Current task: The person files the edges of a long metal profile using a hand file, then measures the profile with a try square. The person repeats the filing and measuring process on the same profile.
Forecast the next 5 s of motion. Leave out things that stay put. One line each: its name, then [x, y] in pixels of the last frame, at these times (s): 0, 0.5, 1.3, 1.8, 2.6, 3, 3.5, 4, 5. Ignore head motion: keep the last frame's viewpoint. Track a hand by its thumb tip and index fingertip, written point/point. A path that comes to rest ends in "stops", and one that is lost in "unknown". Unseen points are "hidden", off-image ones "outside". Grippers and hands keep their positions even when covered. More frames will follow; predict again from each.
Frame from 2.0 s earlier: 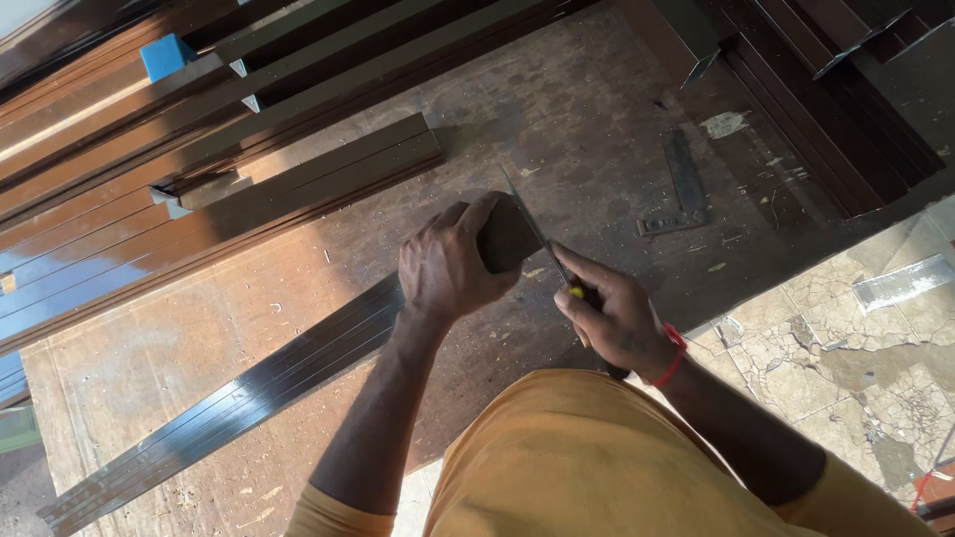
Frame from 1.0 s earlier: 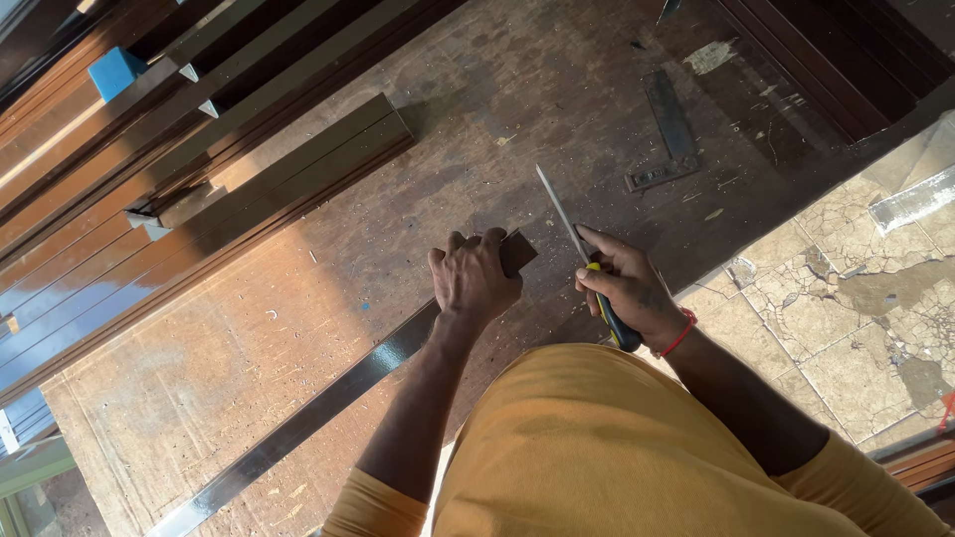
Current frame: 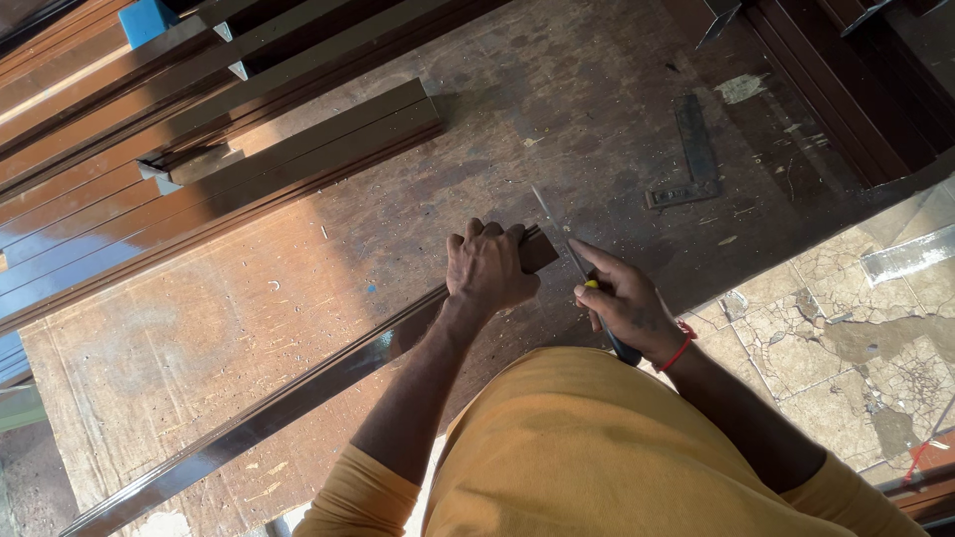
hand file with black and yellow handle: [586, 274] [563, 257] [578, 274] [569, 262] [573, 267] [574, 266] [575, 267] [542, 223] [542, 223]
metal try square: [700, 161] [700, 161] [700, 161] [700, 161] [700, 161] [700, 161] [700, 161] [700, 161] [546, 234]
left hand: [525, 278]/[516, 243] [515, 266]/[509, 223] [519, 274]/[504, 216] [517, 270]/[499, 214] [514, 268]/[496, 206] [512, 268]/[497, 208] [514, 269]/[497, 207] [527, 288]/[504, 233] [497, 281]/[482, 245]
right hand: [579, 291]/[575, 242] [566, 274]/[556, 231] [567, 259]/[551, 230] [572, 265]/[555, 236] [573, 271]/[554, 239] [577, 271]/[556, 238] [576, 270]/[558, 238] [605, 246]/[613, 234] [557, 270]/[558, 266]

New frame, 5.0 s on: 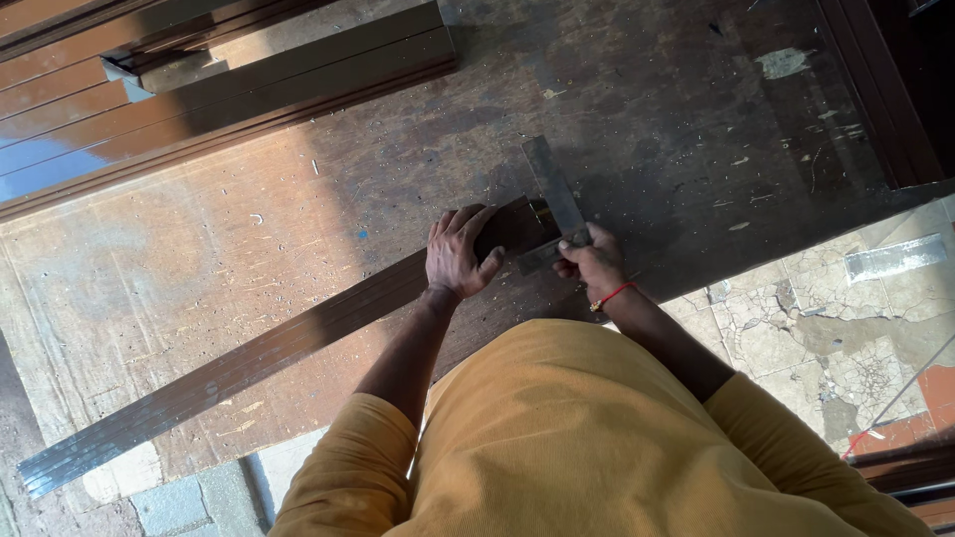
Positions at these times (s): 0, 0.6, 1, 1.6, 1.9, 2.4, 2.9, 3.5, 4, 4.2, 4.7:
metal try square: [560, 203] [540, 200] stops
left hand: [503, 252]/[489, 208] [514, 281]/[496, 208] [517, 279]/[519, 243] [514, 281]/[520, 249] stops
right hand: [565, 242]/[567, 238] [545, 242]/[548, 238] stops

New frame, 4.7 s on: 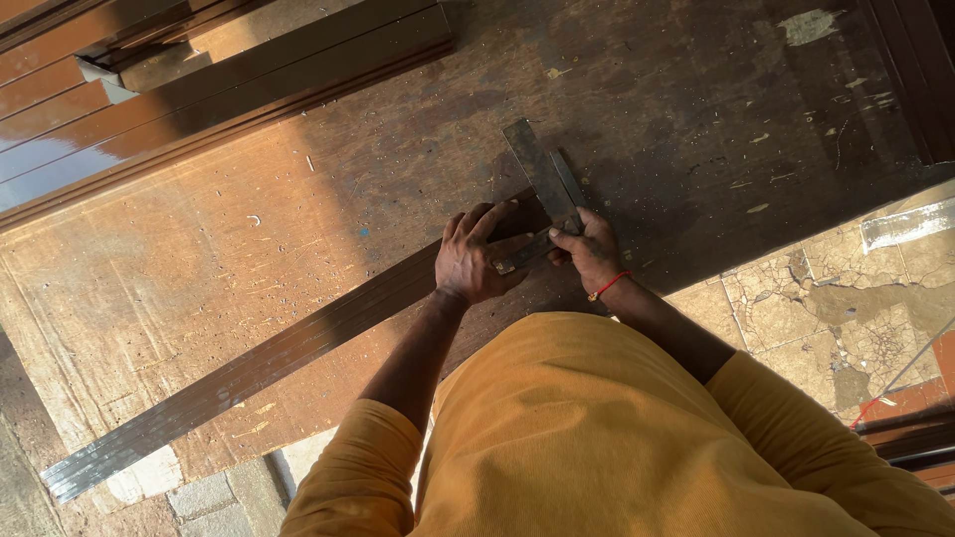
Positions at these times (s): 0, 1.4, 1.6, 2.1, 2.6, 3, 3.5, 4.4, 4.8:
metal try square: [546, 183] [545, 183] [545, 182] [545, 183] [545, 183] [547, 181] [603, 175] [548, 177] [547, 177]
left hand: [524, 272]/[527, 241] [525, 272]/[527, 240] [524, 272]/[526, 240] [524, 272]/[525, 241] [524, 272]/[527, 240] [519, 276]/[523, 224] [498, 219]/[497, 208] [520, 272]/[506, 206] [518, 273]/[505, 206]
right hand: [553, 230]/[557, 229] [551, 231]/[557, 230] [551, 231]/[557, 230] [551, 231]/[556, 228] [550, 230]/[557, 229] [555, 230]/[560, 227] [596, 225]/[600, 222] [554, 230]/[559, 223] [551, 230]/[557, 229]

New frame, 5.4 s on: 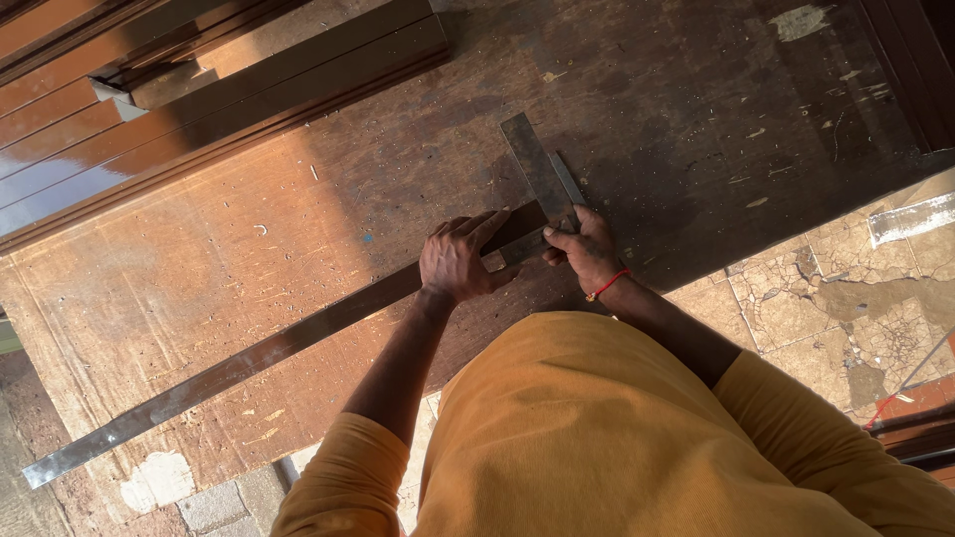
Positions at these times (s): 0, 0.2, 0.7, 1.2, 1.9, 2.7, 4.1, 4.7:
long brown metal profile: [288, 342] [289, 341] [292, 340] [298, 345] [298, 333] [302, 331] [300, 329] [329, 320]
hand file with black and yellow handle: [571, 185] [571, 185] [594, 211] [611, 231] [565, 221] [561, 203] [594, 235] [600, 210]
metal try square: [543, 179] [542, 179] [556, 179] [619, 133] stops
left hand: [517, 270]/[502, 210] [517, 271]/[503, 209] [516, 274]/[502, 208] [507, 250]/[497, 222] [517, 245]/[495, 216] stops
right hand: [549, 229]/[558, 228] [548, 230]/[558, 230] [564, 223]/[568, 219] [587, 249]/[604, 222] [560, 270]/[558, 233] [559, 266]/[557, 230] [557, 262]/[555, 226] [559, 257]/[557, 223]

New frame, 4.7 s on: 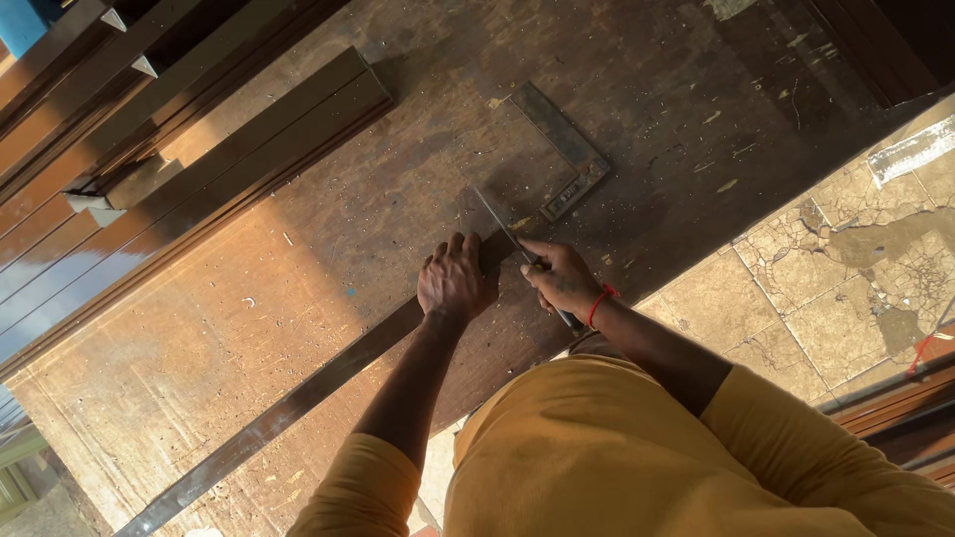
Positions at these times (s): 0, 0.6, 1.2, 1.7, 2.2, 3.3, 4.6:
long brown metal profile: [321, 383] [334, 381] [313, 393] [305, 391] [293, 389] stops
hand file with black and yellow handle: [530, 260] [543, 276] [604, 270] [604, 235] [538, 251] [542, 273] [657, 132]
metal try square: [573, 145] [573, 145] [573, 145] [573, 145] [573, 145] [573, 145] [568, 191]
left hand: [495, 270]/[472, 251] [497, 268]/[473, 249] [499, 271]/[480, 224] [498, 281]/[468, 224] [498, 284]/[483, 223] [495, 281]/[479, 221] [508, 279]/[475, 227]
right hand: [533, 281]/[527, 246] [535, 284]/[529, 246] [607, 279]/[595, 246] [591, 233]/[603, 208] [538, 263]/[536, 227] [537, 284]/[533, 250] [573, 235]/[580, 231]

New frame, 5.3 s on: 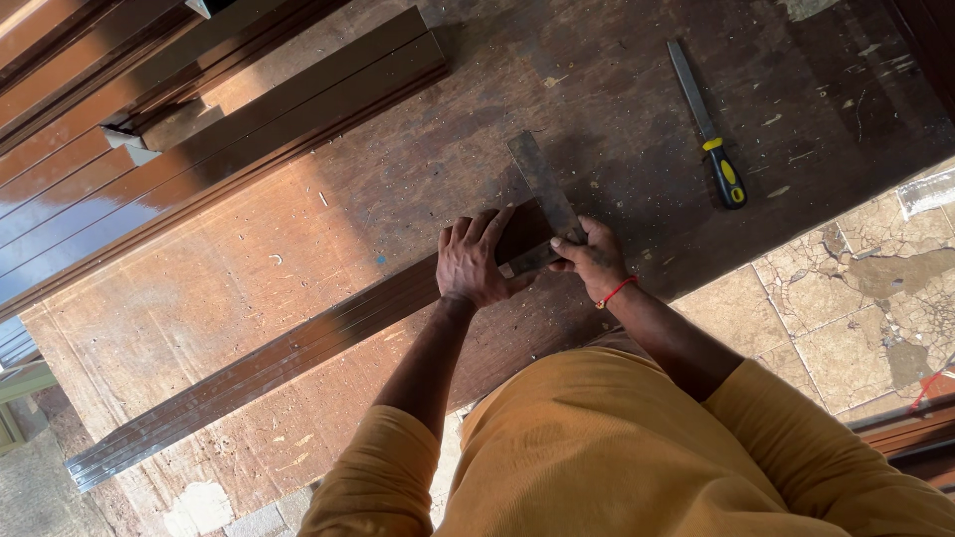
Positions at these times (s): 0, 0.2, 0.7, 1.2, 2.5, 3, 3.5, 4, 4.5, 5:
long brown metal profile: [309, 343] [309, 342] [310, 345] [314, 343] [318, 342] [319, 342] [319, 343] [318, 345] [319, 342] [325, 329]
metal try square: [552, 200] [551, 199] [551, 198] [553, 199] [554, 199] [554, 199] [553, 201] [555, 201] [617, 199] [567, 187]
left hand: [531, 280]/[507, 206] [532, 282]/[506, 205] [534, 282]/[507, 205] [533, 282]/[508, 205] [536, 285]/[509, 206] [537, 285]/[509, 206] [537, 285]/[509, 207] [539, 288]/[510, 209] [514, 223]/[512, 206] [543, 275]/[526, 204]
right hand: [555, 241]/[559, 236] [555, 240]/[559, 235] [555, 240]/[559, 235] [555, 240]/[558, 236] [557, 241]/[558, 235] [557, 241]/[559, 239] [556, 242]/[559, 239] [558, 242]/[563, 241] [607, 237]/[611, 235] [564, 232]/[567, 229]

